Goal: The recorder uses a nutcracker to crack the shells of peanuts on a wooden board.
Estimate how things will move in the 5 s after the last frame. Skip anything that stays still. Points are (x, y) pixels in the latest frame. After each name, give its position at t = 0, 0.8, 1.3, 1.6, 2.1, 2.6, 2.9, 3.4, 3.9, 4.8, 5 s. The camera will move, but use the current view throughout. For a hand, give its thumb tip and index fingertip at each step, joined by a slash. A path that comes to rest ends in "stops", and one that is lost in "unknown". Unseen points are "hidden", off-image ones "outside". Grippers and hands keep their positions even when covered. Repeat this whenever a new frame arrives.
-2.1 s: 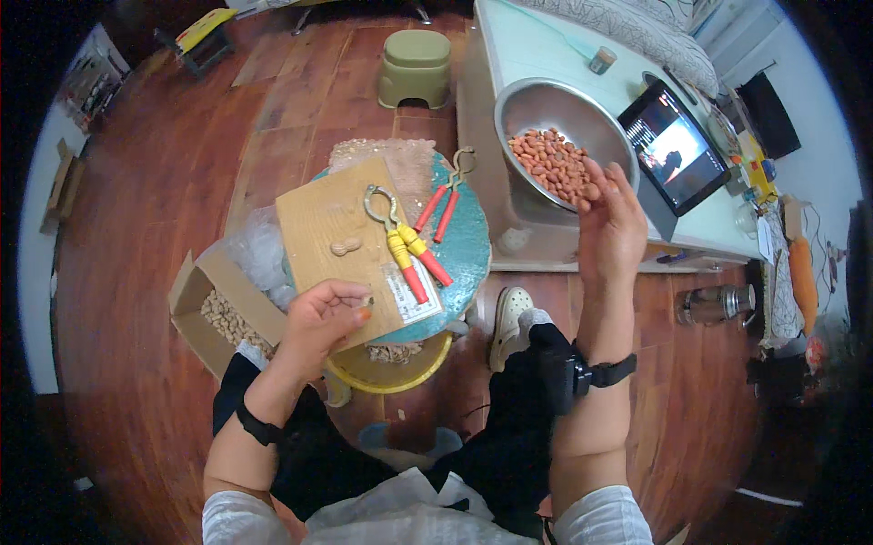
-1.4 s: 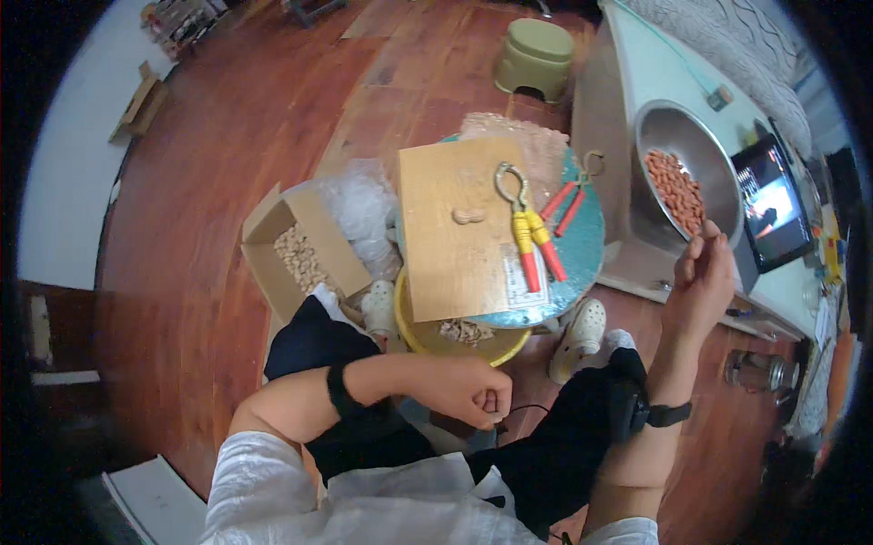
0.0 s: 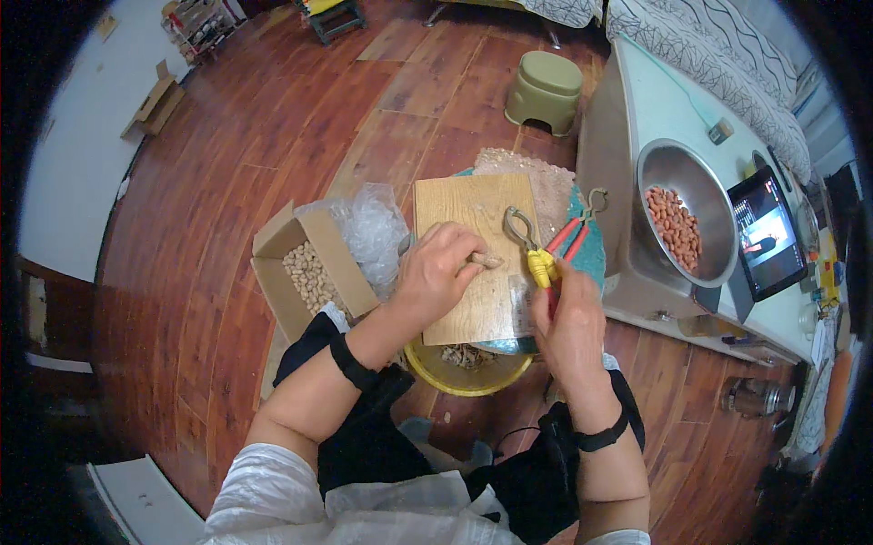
nutcracker with yellow and red handles: (539, 262) (545, 289) (532, 302) (533, 303) (547, 297) (530, 305) (526, 306) (531, 307) (545, 301) (532, 303) (527, 306)
peanut in its shell: (484, 260) (494, 268) (492, 273) stops
left hand: (481, 266)/(479, 249) (484, 277)/(489, 257) (486, 281)/(487, 265) (486, 280)/(486, 267) (486, 281)/(490, 267) (484, 279)/(488, 266) (483, 282)/(485, 270) stops
right hand: (545, 294)/(563, 261) (554, 316)/(554, 308) (544, 327)/(545, 314) (544, 332)/(545, 314) (556, 327)/(552, 313) (544, 333)/(539, 324) (541, 334)/(536, 324) (544, 332)/(542, 317) (550, 330)/(547, 317) (540, 336)/(540, 319) (537, 336)/(538, 323)

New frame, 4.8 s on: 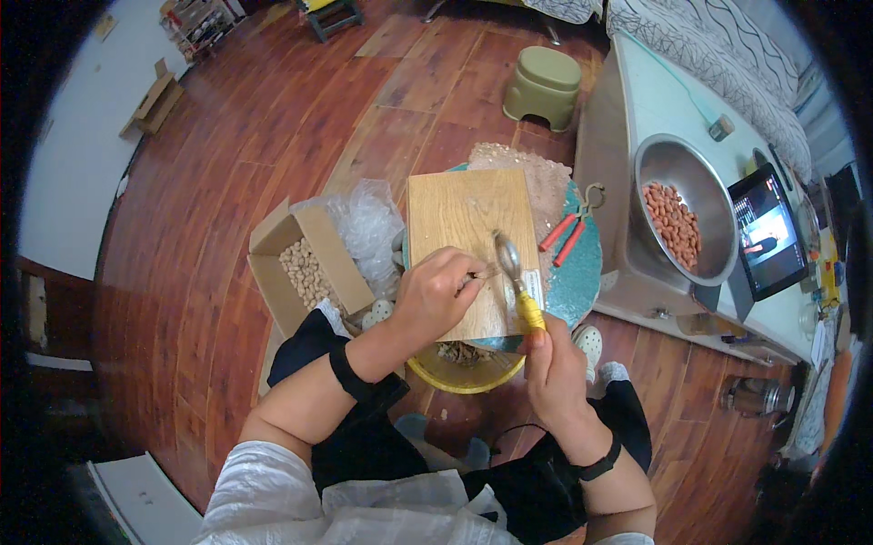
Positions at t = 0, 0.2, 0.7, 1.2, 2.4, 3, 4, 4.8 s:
nutcracker with yellow and red handles: (525, 300) (521, 303) (520, 303) (530, 298) (511, 291) (530, 287) (514, 298) (506, 301)
left hand: (477, 280)/(476, 269) (478, 280)/(473, 270) (478, 279)/(474, 271) (475, 281)/(473, 267) (473, 272)/(465, 261) stops
right hand: (534, 333)/(534, 316) (531, 334)/(532, 320) (527, 335)/(527, 322) (547, 325)/(536, 332) (519, 322)/(522, 311) (534, 317)/(536, 306) (521, 331)/(522, 310) (521, 328)/(522, 315)

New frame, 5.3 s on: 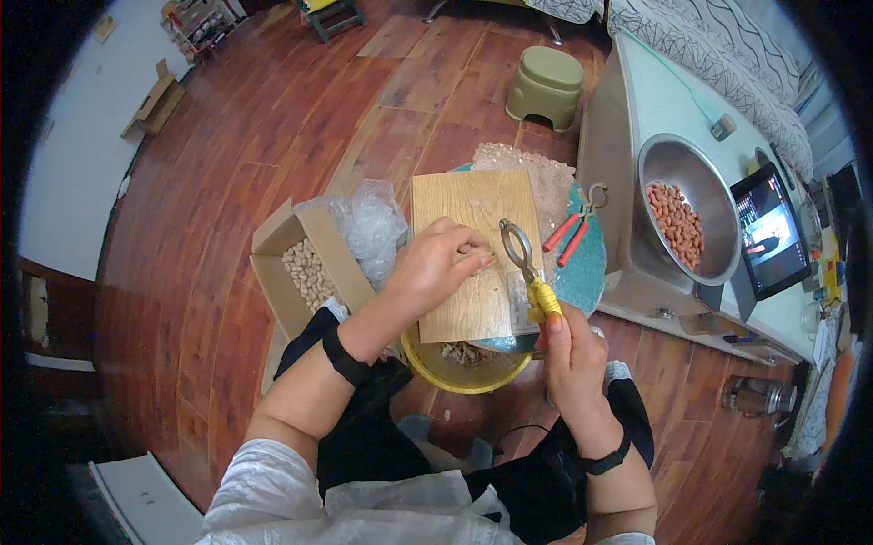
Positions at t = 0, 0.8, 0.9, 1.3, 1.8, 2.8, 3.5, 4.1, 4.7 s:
nutcracker with yellow and red handles: (539, 290) (518, 298) (518, 297) (517, 300) (505, 302) (517, 297) (551, 261) (526, 249) (526, 251)
peanut in its shell: (486, 258) (467, 264) (467, 265) (468, 271) (462, 270) (463, 268) (463, 269) (466, 269) (500, 281)
left hand: (485, 260)/(475, 246) (459, 259)/(451, 252) (457, 265)/(446, 263) (455, 273)/(442, 269) (456, 271)/(438, 268) (455, 271)/(438, 268) (454, 271)/(438, 269) (460, 277)/(445, 272) (487, 287)/(484, 282)
right hand: (552, 318)/(548, 305) (533, 327)/(531, 317) (532, 329)/(530, 317) (525, 333)/(525, 314) (519, 333)/(522, 316) (519, 330)/(523, 320) (556, 295)/(569, 268) (529, 290)/(555, 256) (503, 294)/(521, 270)

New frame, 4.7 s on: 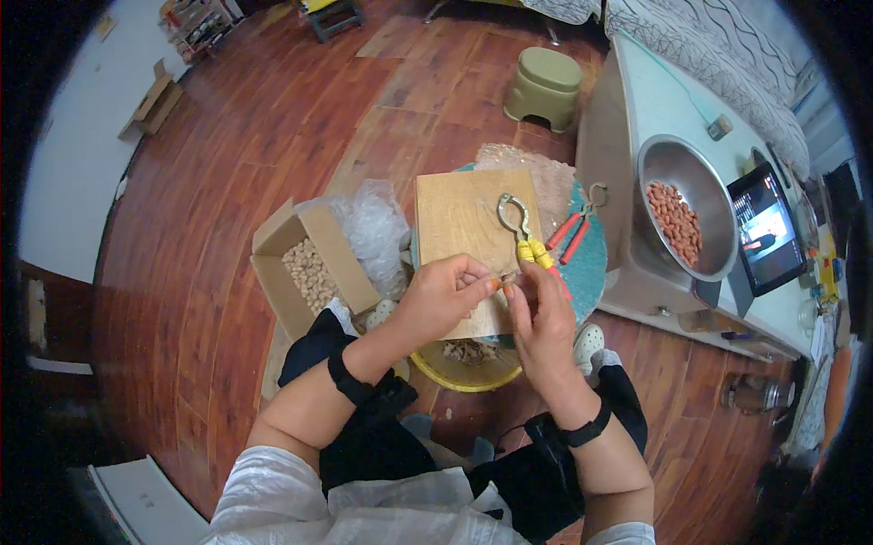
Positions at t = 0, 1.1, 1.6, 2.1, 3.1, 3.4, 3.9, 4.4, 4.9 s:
left hand: (491, 284)/(488, 280) (480, 267)/(483, 278) stops
right hand: (507, 291)/(524, 267) (503, 276)/(503, 261) (514, 279)/(521, 258) (514, 284)/(519, 261) (543, 268)/(551, 251) (682, 234)/(685, 230) (631, 238)/(659, 217) (495, 283)/(505, 276) (494, 285)/(503, 277)

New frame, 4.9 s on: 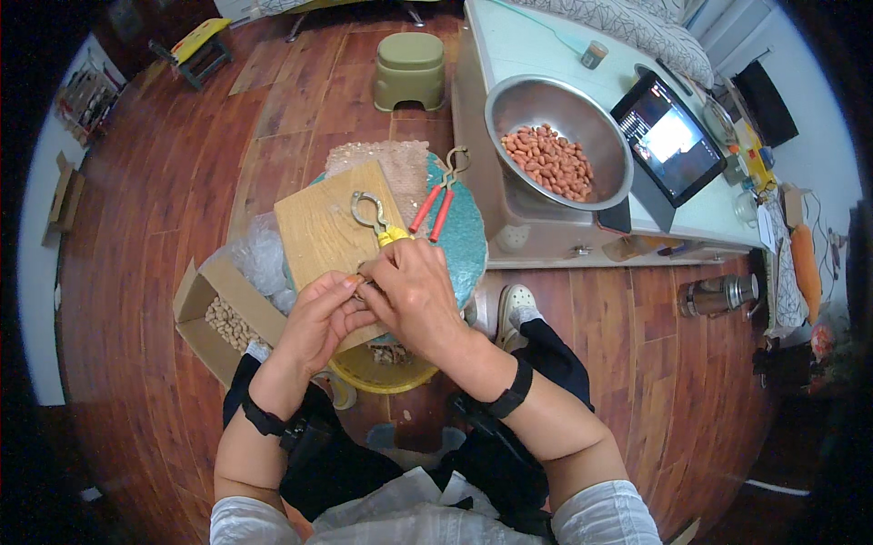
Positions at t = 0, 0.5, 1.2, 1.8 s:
peanut in its shell: (363, 278) (360, 280) (356, 281) (368, 308)
left hand: (349, 277)/(362, 281) (344, 272)/(363, 275) (341, 280)/(355, 278) (355, 294)/(366, 297)
right hand: (366, 286)/(372, 275) (365, 287)/(371, 274) (564, 170)/(577, 162) (379, 294)/(381, 268)

